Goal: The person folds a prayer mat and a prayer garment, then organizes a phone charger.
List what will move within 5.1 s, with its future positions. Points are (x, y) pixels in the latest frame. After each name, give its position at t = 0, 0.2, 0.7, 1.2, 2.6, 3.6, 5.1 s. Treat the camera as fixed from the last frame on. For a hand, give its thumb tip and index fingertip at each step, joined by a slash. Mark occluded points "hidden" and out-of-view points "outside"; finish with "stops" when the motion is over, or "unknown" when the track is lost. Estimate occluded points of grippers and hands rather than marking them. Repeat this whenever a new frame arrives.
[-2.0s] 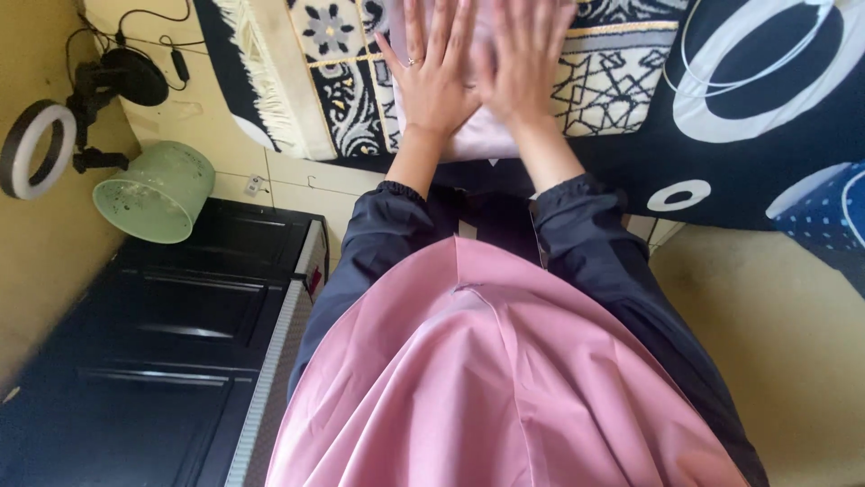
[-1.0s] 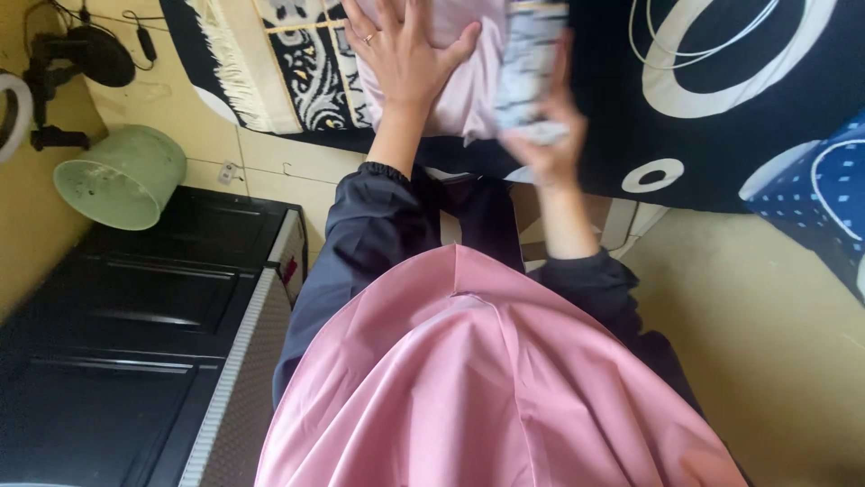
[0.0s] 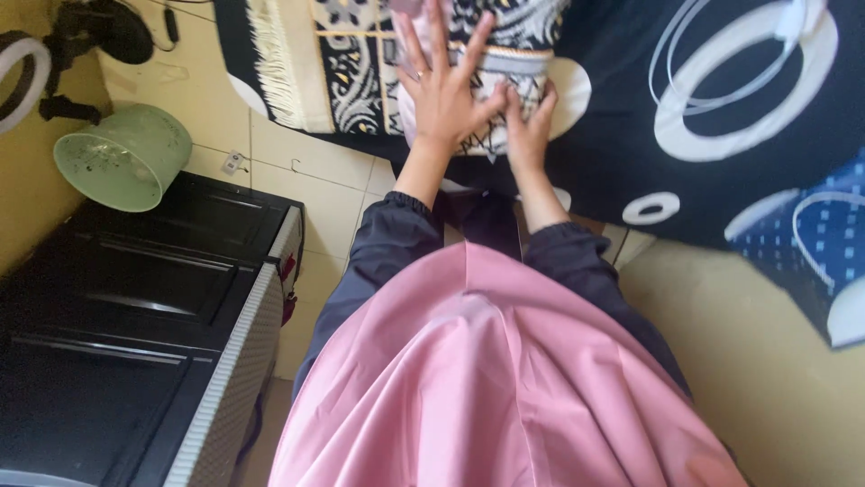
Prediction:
black and cream patterned prayer mat: (439, 61) (459, 68) (437, 85) (382, 81) (341, 37) (328, 49) (328, 49)
white phone charger with cable: (737, 47) (737, 47) (737, 47) (737, 47) (737, 47) (701, 60) hidden
left hand: (505, 86)/(490, 19) (483, 89)/(477, 6) (451, 83)/(416, 13) (373, 104)/(376, 82) (341, 54)/(300, 1) (576, 105)/(551, 83) unknown
right hand: (510, 90)/(545, 75) (521, 97)/(534, 58) (428, 159)/(487, 66) (360, 138)/(366, 86) (394, 143)/(387, 101) (611, 118)/(610, 102) unknown

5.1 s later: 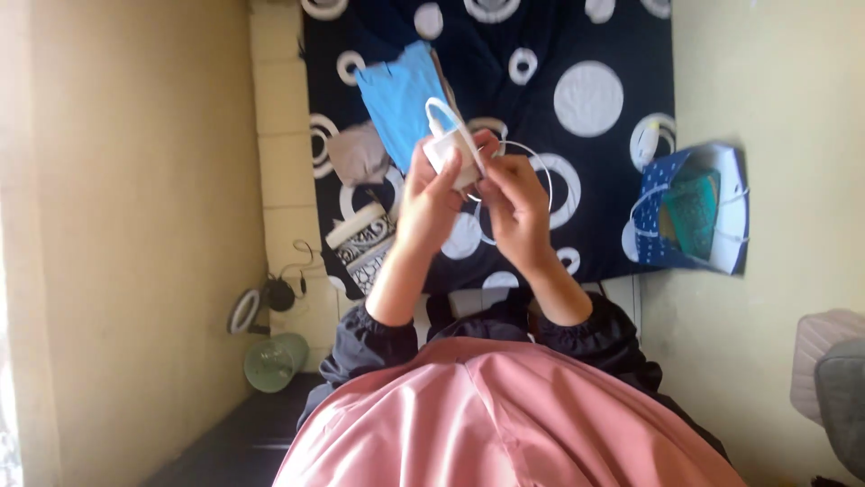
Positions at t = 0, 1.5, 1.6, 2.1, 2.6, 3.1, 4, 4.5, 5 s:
white phone charger with cable: (459, 156) (504, 180) (526, 175) (505, 186) (470, 229) (472, 267) (509, 192) (453, 222) (469, 246)
left hand: (455, 154)/(455, 136) (499, 205)/(471, 158) (483, 219)/(447, 189) (431, 188)/(428, 146) (458, 208)/(460, 167) (464, 243)/(477, 200) (442, 213)/(445, 170) (439, 207)/(438, 173) (451, 224)/(456, 197)
right hand: (486, 180)/(480, 158) (516, 172)/(534, 128) (540, 167)/(568, 120) (519, 182)/(553, 137) (472, 235)/(485, 187) (500, 229)/(490, 218) (537, 213)/(573, 156) (471, 230)/(492, 181) (509, 210)/(505, 190)

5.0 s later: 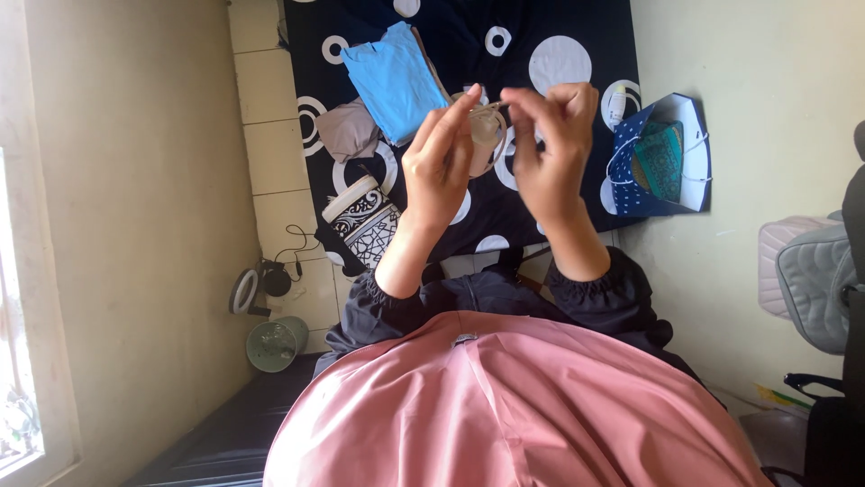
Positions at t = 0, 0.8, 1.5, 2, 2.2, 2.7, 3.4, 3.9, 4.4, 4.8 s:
white phone charger with cable: (484, 135) (482, 123) (484, 128) (491, 166) (492, 170) (486, 144) (489, 127) (513, 80) outside outside
left hand: (466, 122)/(472, 88) (451, 133)/(431, 92) (462, 136)/(457, 91) (478, 148)/(487, 126) (481, 155)/(492, 126) (463, 131)/(464, 114) (472, 149)/(457, 115) (489, 75)/(487, 77) outside outside
right hand: (513, 110)/(509, 91) (488, 134)/(506, 85) (494, 137)/(511, 93) (515, 118)/(516, 81) (517, 128)/(504, 121) (513, 153)/(512, 116) (508, 145)/(528, 107) (519, 93)/(543, 61) outside outside

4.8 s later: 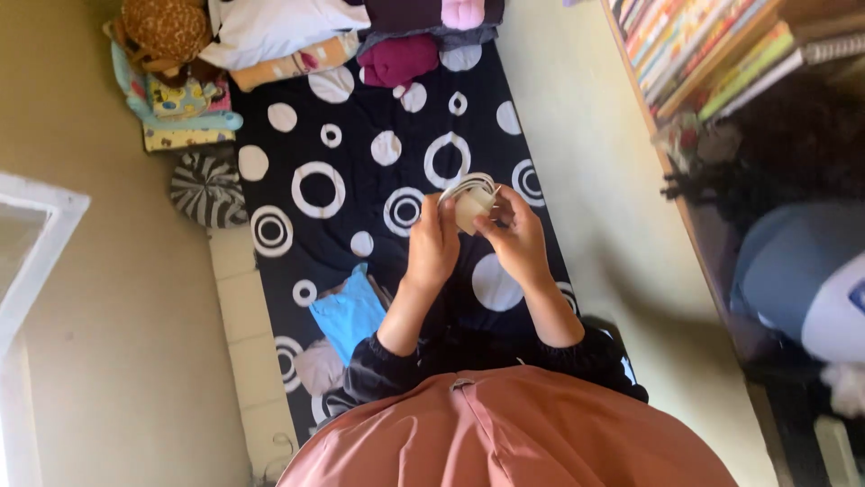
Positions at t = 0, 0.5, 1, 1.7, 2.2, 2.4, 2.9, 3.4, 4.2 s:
white phone charger with cable: (472, 203) outside outside outside outside outside outside hidden hidden
left hand: (449, 203)/(450, 200) outside outside outside outside outside outside outside outside
right hand: (475, 217)/(487, 186) outside outside outside outside outside outside outside outside

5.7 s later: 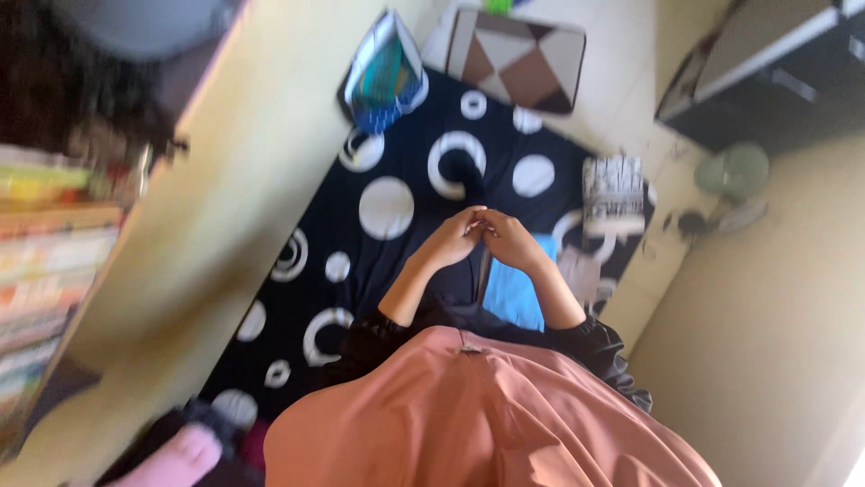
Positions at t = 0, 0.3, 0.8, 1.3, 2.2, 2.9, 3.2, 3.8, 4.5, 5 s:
blue dotted paper bag: (384, 74) (384, 74) (384, 74) (384, 74) (423, 55) (447, 54) (436, 63) (454, 59) stops
green prayer mat with gold trim: (384, 72) (384, 72) (384, 72) (384, 72) (384, 72) (453, 54) (455, 17) (457, 153) (455, 174) (455, 174)
grey-blue ribbed cloth: hidden hidden hidden hidden hidden hidden (461, 57) (461, 57) (469, 81) (476, 81)
left hand: (480, 224)/(483, 205) (497, 78)/(499, 69) (460, 16)/(460, 22) (462, 22)/(458, 33) (444, 78)/(443, 107) (460, 79)/(453, 108) (471, 48)/(451, 91) (472, 139)/(460, 143) (483, 86)/(456, 77) (482, 88)/(455, 88)
right hand: (484, 230)/(470, 216) (502, 81)/(487, 71) (462, 24)/(453, 26) (469, 29)/(452, 33) (470, 66)/(464, 70) (465, 35)/(461, 43) outside (435, 37)/(430, 36) (475, 86)/(459, 86) (475, 86)/(455, 82)

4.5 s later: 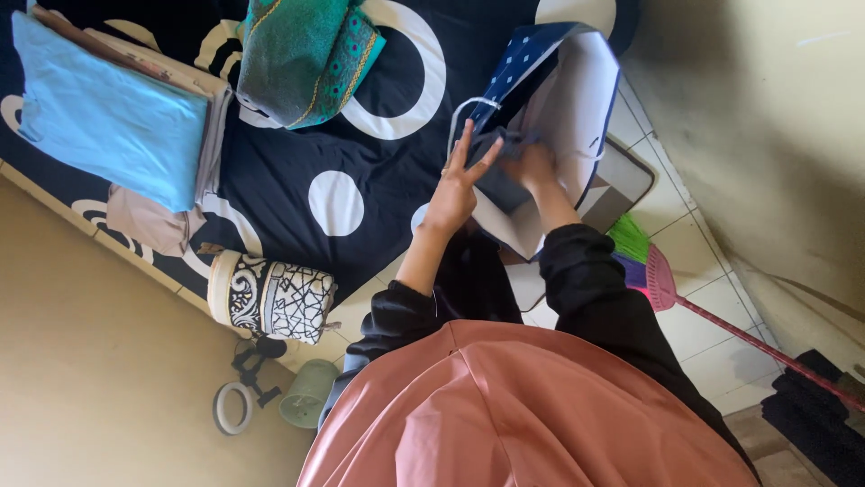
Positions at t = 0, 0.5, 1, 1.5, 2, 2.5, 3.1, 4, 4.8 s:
blue dotted paper bag: (541, 135) (541, 139) (540, 143) (530, 142) (517, 108) stops
grey-blue ribbed cloth: (503, 160) (496, 172) (504, 176) (490, 182) (587, 261) outside outside outside outside
left hand: (460, 185)/(496, 138) (457, 182)/(478, 128) (459, 186)/(481, 130) (445, 162)/(462, 119) (530, 210)/(522, 165) outside outside outside outside
right hand: (493, 168)/(512, 139) (493, 169)/(522, 136) (526, 167)/(535, 147) (523, 183)/(520, 167) (680, 241)/(648, 205) outside outside outside outside

